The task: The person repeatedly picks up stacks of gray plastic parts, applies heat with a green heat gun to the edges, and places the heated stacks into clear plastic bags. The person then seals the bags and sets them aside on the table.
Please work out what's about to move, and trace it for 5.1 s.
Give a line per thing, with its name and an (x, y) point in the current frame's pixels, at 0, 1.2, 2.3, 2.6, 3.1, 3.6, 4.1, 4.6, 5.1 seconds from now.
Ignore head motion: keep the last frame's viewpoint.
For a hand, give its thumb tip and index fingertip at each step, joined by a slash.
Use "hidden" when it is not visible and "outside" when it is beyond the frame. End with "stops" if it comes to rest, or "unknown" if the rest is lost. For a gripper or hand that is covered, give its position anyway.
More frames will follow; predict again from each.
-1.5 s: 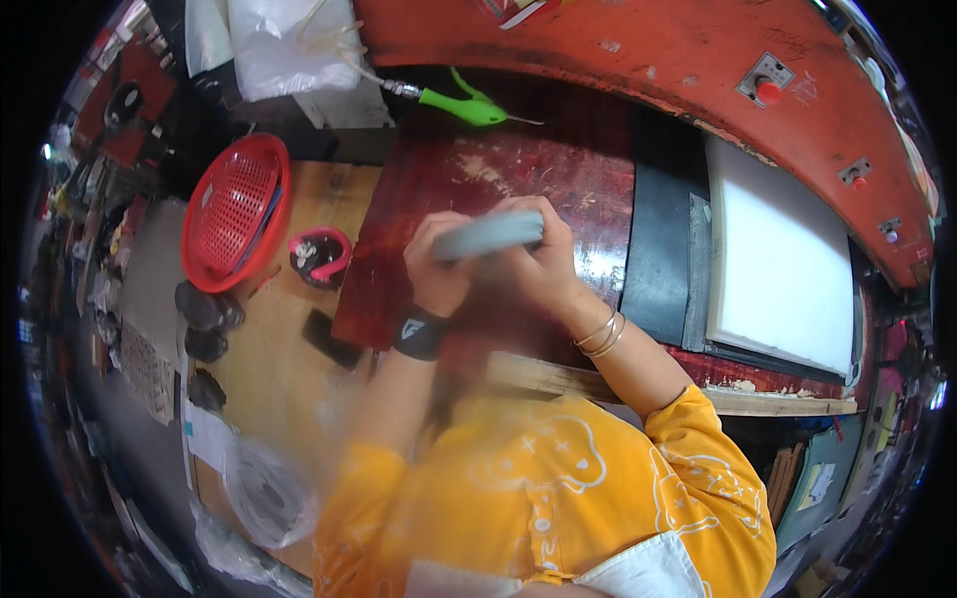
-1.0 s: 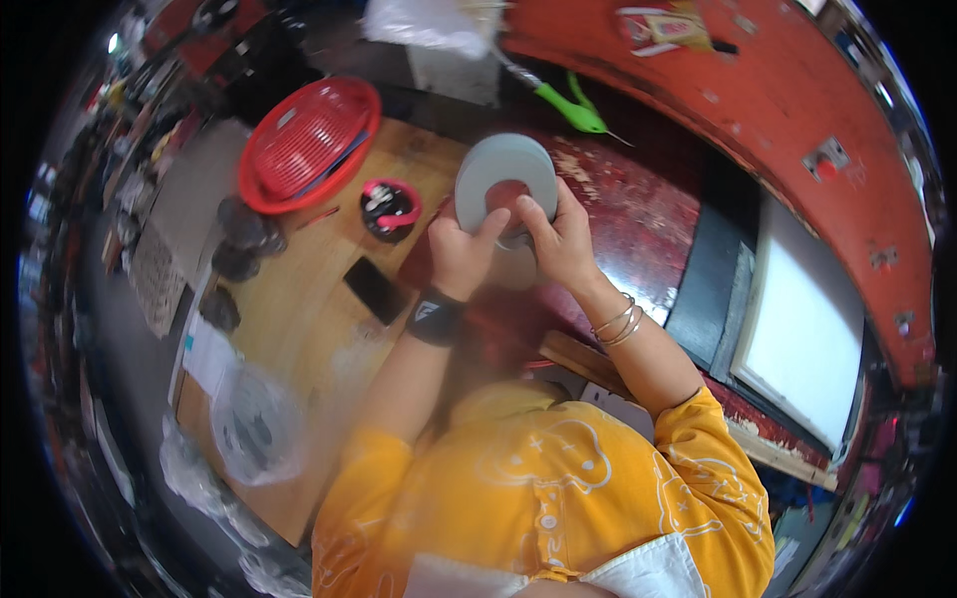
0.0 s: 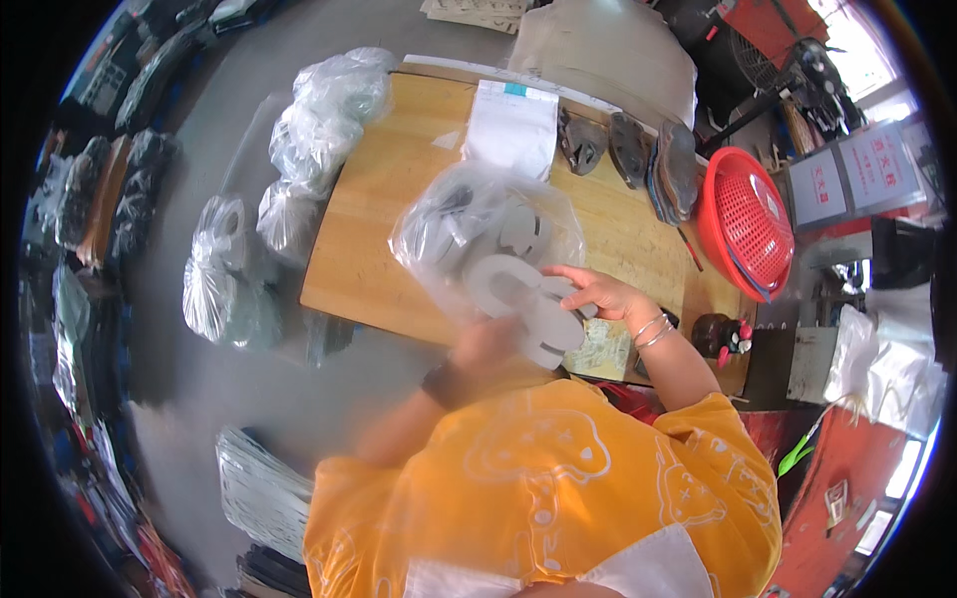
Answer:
stack of gray oval parts: (523, 306) (500, 257) hidden hidden hidden hidden hidden hidden hidden
clear plastic bag with gray parts: (481, 239) (481, 239) (481, 246) (489, 237) (503, 230) (483, 233) (474, 182) (514, 215) (471, 252)
left hand: (512, 322)/(521, 310) (457, 282)/(449, 281) (511, 214)/(496, 178) (487, 294)/(471, 294) (470, 184)/(437, 132) (438, 155)/(436, 147) (342, 157)/(358, 153) (298, 153)/(365, 120) (581, 271)/(590, 247)
right hand: (560, 302)/(542, 271) (524, 203)/(522, 208) (575, 219)/(590, 212) (578, 265)/(557, 234) (592, 220)/(584, 196) (561, 196)/(557, 183) (575, 178)/(572, 144) (702, 218)/(710, 217) (558, 245)/(558, 216)

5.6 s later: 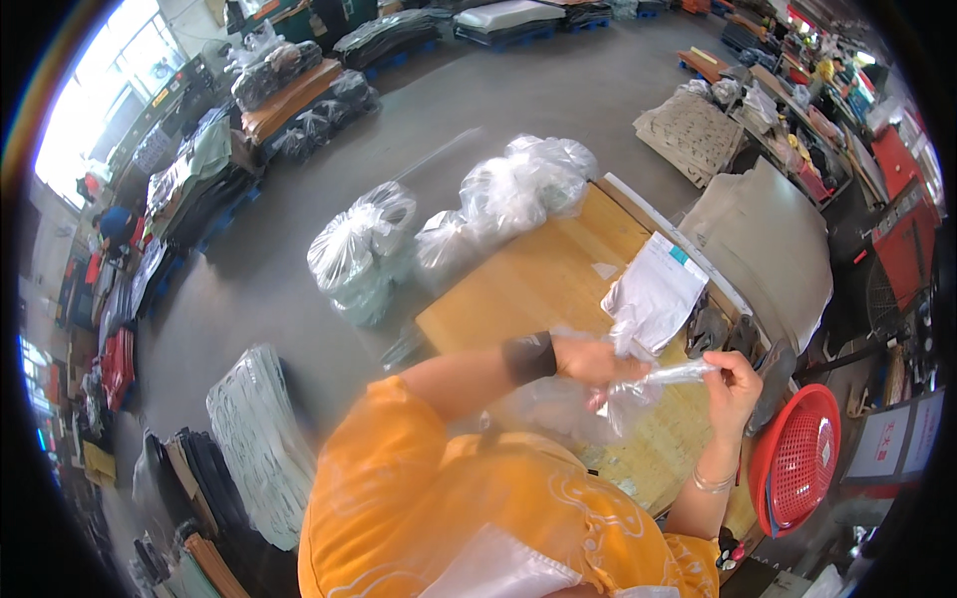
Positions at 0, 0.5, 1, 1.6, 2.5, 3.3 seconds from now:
clear plastic bag with gray parts: (576, 392) (572, 382) (616, 355) (610, 359) (618, 355) (595, 375)
left hand: (648, 363)/(643, 378) (617, 380)/(638, 371) (601, 373)/(617, 369) (572, 352)/(572, 353) (559, 349)/(557, 347) (529, 347)/(541, 330)
right hand: (705, 368)/(707, 358) (634, 384)/(619, 352) (630, 371)/(633, 364) (657, 372)/(659, 373) (684, 371)/(665, 367) (634, 391)/(654, 368)

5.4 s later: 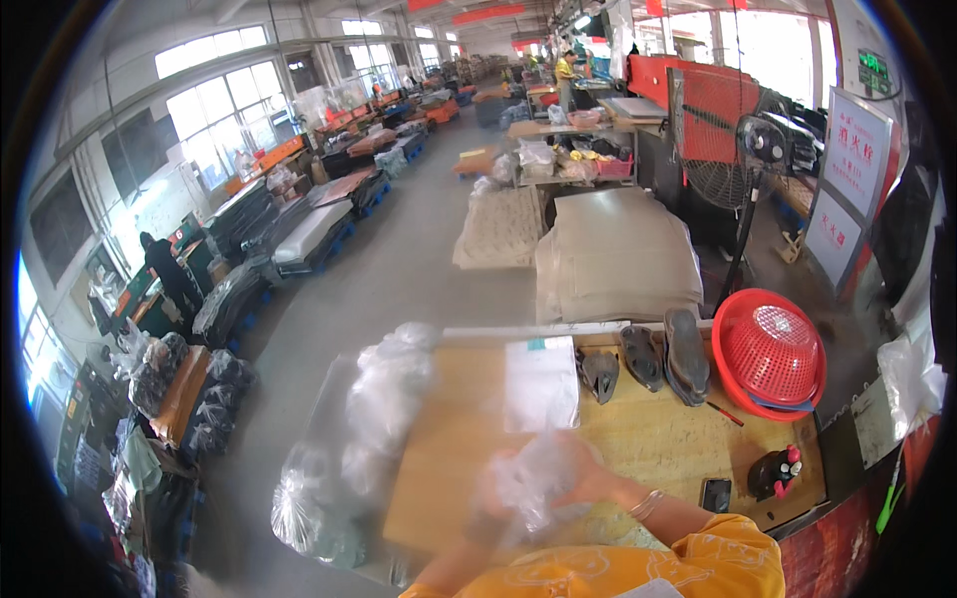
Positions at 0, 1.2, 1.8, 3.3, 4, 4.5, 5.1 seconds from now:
clear plastic bag with gray parts: (534, 478) (516, 487) (522, 497) (557, 495) (532, 491) (530, 505) (542, 493)
left hand: (511, 471)/(518, 456) (506, 510)/(488, 482) (516, 500)/(502, 473) (533, 479)/(529, 469) (540, 504)/(549, 489) (538, 501)/(545, 493) (525, 494)/(520, 483)
right hand: (552, 480)/(555, 436) (511, 511)/(501, 480) (496, 510)/(489, 499) (546, 572)/(537, 566) (508, 571)/(488, 565) (489, 450)/(494, 444) (545, 520)/(542, 504)

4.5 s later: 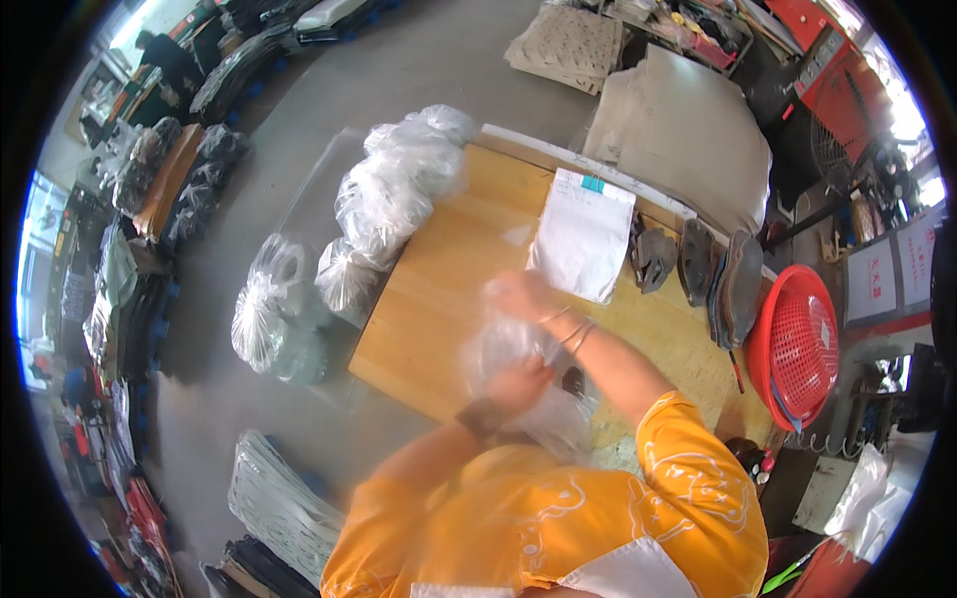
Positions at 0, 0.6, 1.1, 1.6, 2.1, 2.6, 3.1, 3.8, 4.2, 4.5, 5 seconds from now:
clear plastic bag with gray parts: (526, 381) (542, 370) (555, 371) (535, 368) (535, 361) (532, 360) (530, 356) (535, 357) (535, 360) stops
left hand: (537, 381)/(546, 372) (520, 359)/(518, 342) (536, 373)/(540, 349) (549, 376)/(557, 371) (544, 369)/(544, 348) (542, 359)/(539, 343) (549, 360)/(545, 339) (573, 351)/(547, 351) (566, 361)/(547, 338) (560, 359)/(553, 343) (542, 358)/(543, 348)
right hand: (501, 298)/(508, 290) (541, 414)/(544, 392) (549, 391)/(549, 373) (544, 307)/(531, 296) (572, 374)/(571, 367) (547, 383)/(557, 369) (562, 363)/(564, 356) (565, 402)/(567, 397) (571, 373)/(570, 377) (591, 348)/(581, 353) (558, 369)/(547, 348)

